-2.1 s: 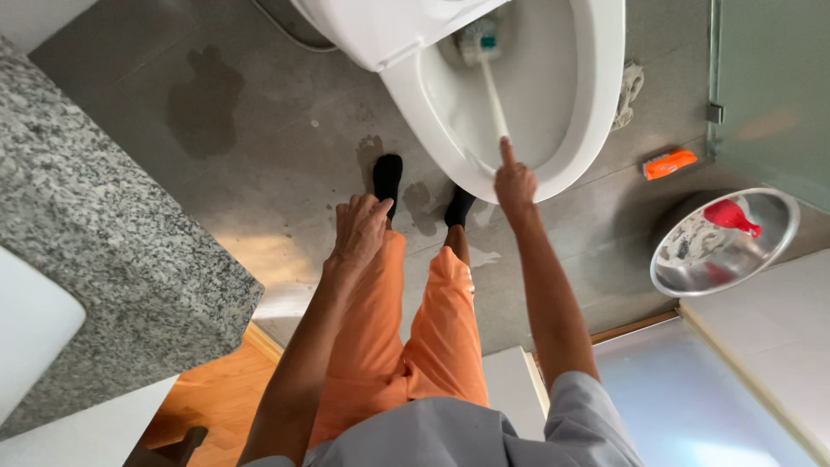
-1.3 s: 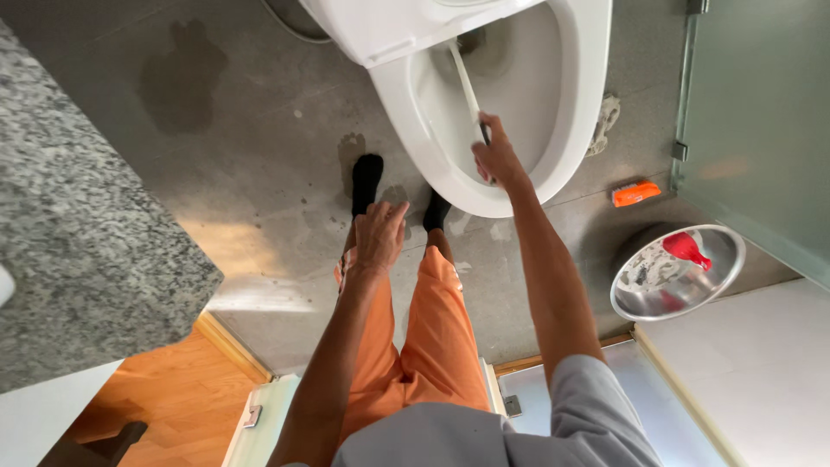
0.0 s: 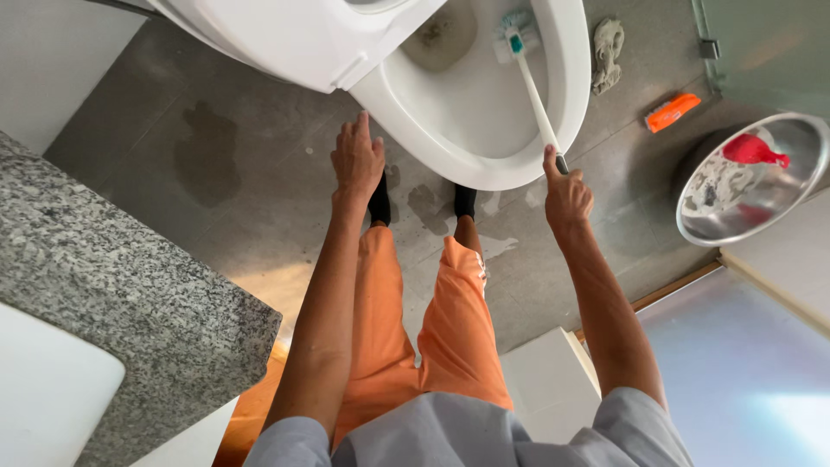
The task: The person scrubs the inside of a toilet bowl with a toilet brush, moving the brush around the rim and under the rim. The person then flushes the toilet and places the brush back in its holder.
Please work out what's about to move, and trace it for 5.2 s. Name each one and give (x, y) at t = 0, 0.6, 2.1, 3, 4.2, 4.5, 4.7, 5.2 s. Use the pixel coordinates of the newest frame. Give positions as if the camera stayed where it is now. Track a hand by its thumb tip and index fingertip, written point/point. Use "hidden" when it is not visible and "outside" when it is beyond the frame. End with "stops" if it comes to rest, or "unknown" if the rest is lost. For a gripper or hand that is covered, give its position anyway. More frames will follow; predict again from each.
white toilet brush with teal head: (534, 95) (460, 125) (466, 43) (448, 72) (494, 30) (472, 63) (467, 59) (481, 70)
left hand: (378, 138)/(363, 114) (391, 134)/(363, 107) (353, 192)/(346, 181) (365, 202)/(356, 185) (380, 201)/(375, 185) (403, 212)/(394, 195) (401, 217)/(391, 200) (419, 230)/(407, 212)
right hand: (562, 196)/(554, 159) (489, 202)/(484, 161) (447, 122)/(454, 90) (443, 159)/(446, 124) (497, 63)/(498, 48) (502, 120)/(490, 92) (505, 114)/(489, 85) (516, 122)/(500, 88)

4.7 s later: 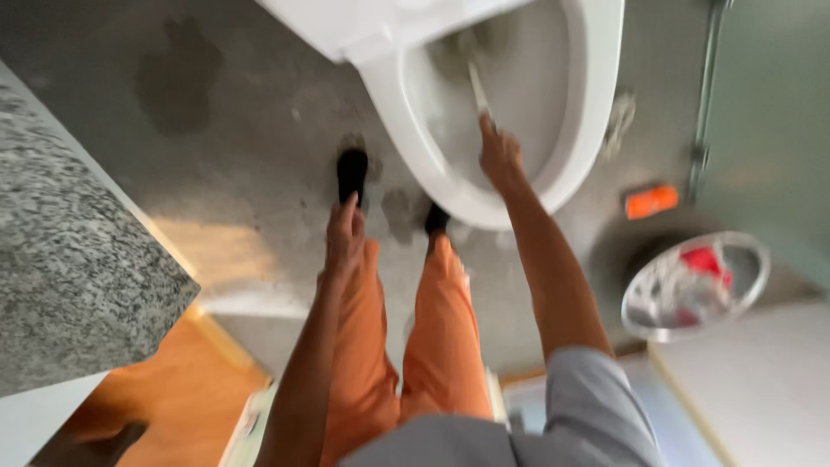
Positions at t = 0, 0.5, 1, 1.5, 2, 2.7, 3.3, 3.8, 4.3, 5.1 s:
white toilet brush with teal head: (479, 91) (489, 106) (494, 152) (482, 99) (462, 112) (445, 50) (472, 81) (475, 125) (474, 139) (481, 113)
left hand: (363, 218)/(358, 198) (376, 236)/(371, 215) (344, 215)/(340, 197) (341, 215)/(340, 194) (342, 218)/(342, 196) (342, 222)/(347, 198) (343, 223)/(344, 197) (347, 218)/(345, 192) (345, 212)/(342, 188) (334, 209)/(333, 183)
right hand: (498, 156)/(492, 123) (506, 168)/(501, 130) (504, 219)/(506, 183) (493, 154)/(500, 131) (475, 161)/(474, 150) (415, 72)/(420, 66) (472, 135)/(477, 102) (497, 209)/(498, 169) (487, 214)/(485, 175) (480, 174)/(494, 147)

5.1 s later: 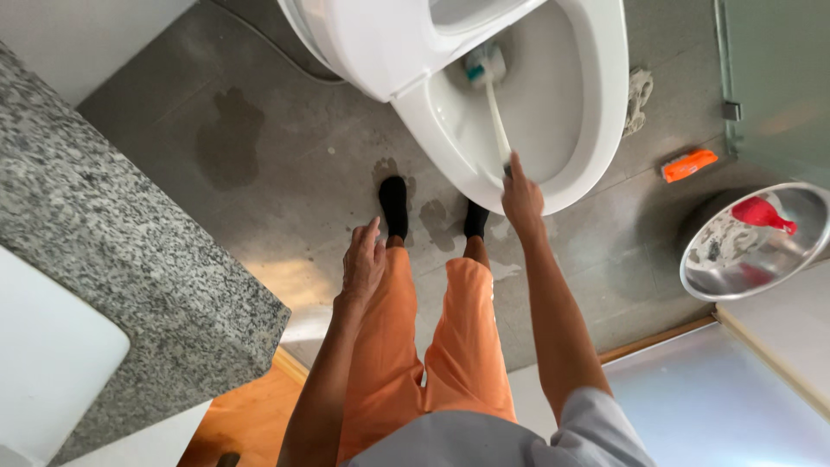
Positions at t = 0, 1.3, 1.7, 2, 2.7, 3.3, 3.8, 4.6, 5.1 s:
white toilet brush with teal head: (497, 119) (556, 124) (535, 85) (499, 186) (467, 125) (503, 183) (470, 133) (514, 92) (538, 148)
left hand: (382, 240)/(376, 216) (378, 234)/(373, 211) (399, 217)/(391, 189) (416, 149)/(395, 119) (406, 131)/(386, 106) (407, 132)/(386, 110) (411, 136)/(391, 107) (409, 138)/(389, 111) (409, 156)/(391, 127)
right hand: (508, 176)/(516, 148) (550, 200)/(565, 174) (535, 158)/(549, 130) (528, 258)/(526, 235) (495, 184)/(486, 169) (540, 227)/(527, 219) (494, 183)/(491, 158) (530, 145)/(528, 112) (572, 208)/(566, 171)

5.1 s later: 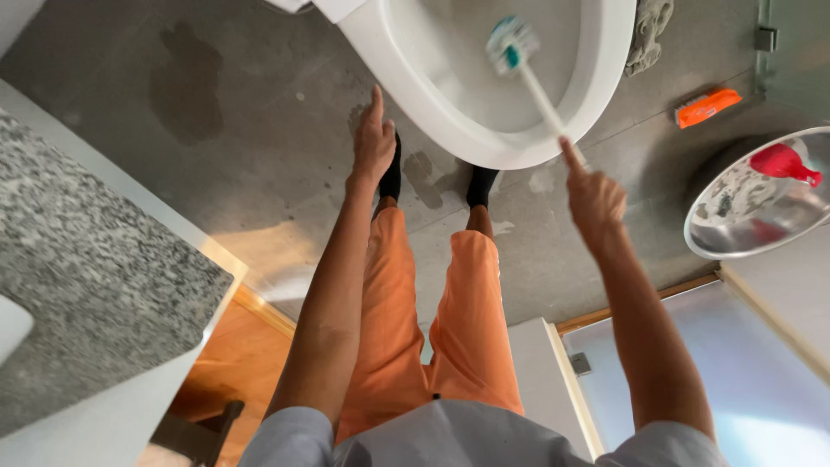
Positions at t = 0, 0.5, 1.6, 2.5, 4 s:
white toilet brush with teal head: (542, 101) (562, 109) (542, 62) (486, 41) (523, 148)
left hand: (393, 110)/(372, 75) (417, 124)/(367, 97) (424, 120)/(374, 95) (428, 122)/(379, 95) (430, 122)/(381, 94)
right hand: (578, 173)/(573, 130) (596, 181)/(586, 138) (566, 133)/(560, 91) (517, 102)/(508, 60) (548, 228)/(547, 184)

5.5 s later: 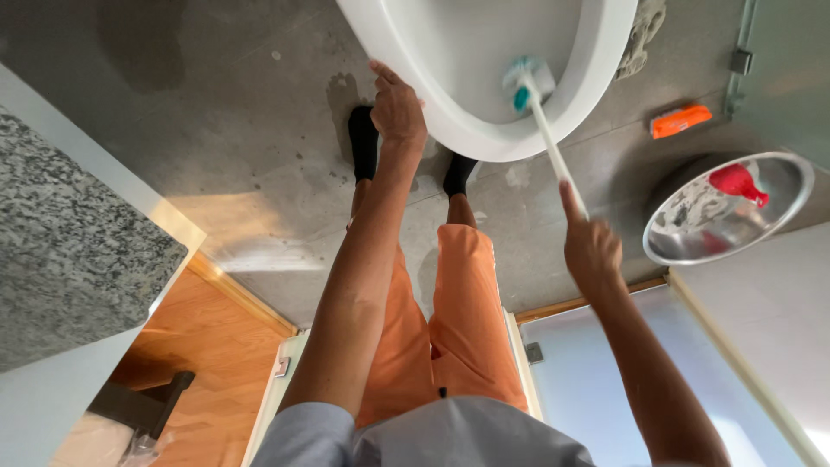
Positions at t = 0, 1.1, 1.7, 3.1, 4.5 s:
white toilet brush with teal head: (549, 140) (516, 81) (524, 159) (465, 82) (496, 119)
left hand: (418, 106)/(369, 72) (503, 111)/(495, 118) (511, 153)/(493, 145) (459, 143)/(440, 125) (530, 167)/(532, 158)
right hand: (583, 229)/(569, 183) (495, 186)/(506, 162) (514, 221)/(534, 193) (516, 187)/(504, 162) (548, 193)/(554, 145)

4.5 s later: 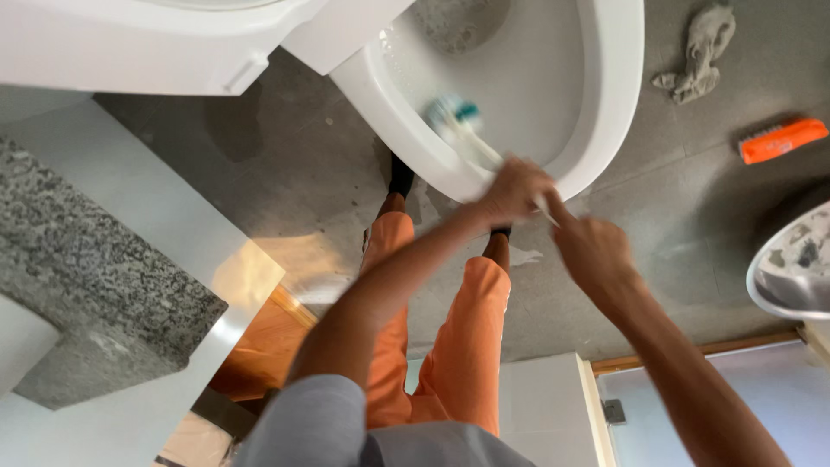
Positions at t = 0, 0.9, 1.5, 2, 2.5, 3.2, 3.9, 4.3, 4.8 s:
white toilet brush with teal head: (495, 161) (494, 88) (462, 86) (480, 97) (477, 119) (465, 107) (451, 65) (546, 121) (529, 127)
left hand: (542, 202)/(543, 194) (532, 124)/(520, 138) (505, 147)/(485, 150) (523, 132)/(510, 139) (524, 169)/(502, 174) (490, 158)/(476, 162) (477, 106)/(468, 116) (570, 177)/(546, 183) (553, 165)/(532, 175)
right hand: (553, 232)/(552, 184) (519, 161)/(525, 130) (498, 192)/(494, 149) (526, 183)/(513, 130) (493, 205)/(507, 166) (465, 206)/(477, 172) (473, 168)/(471, 131) (520, 235)/(540, 203) (515, 227)/(530, 195)

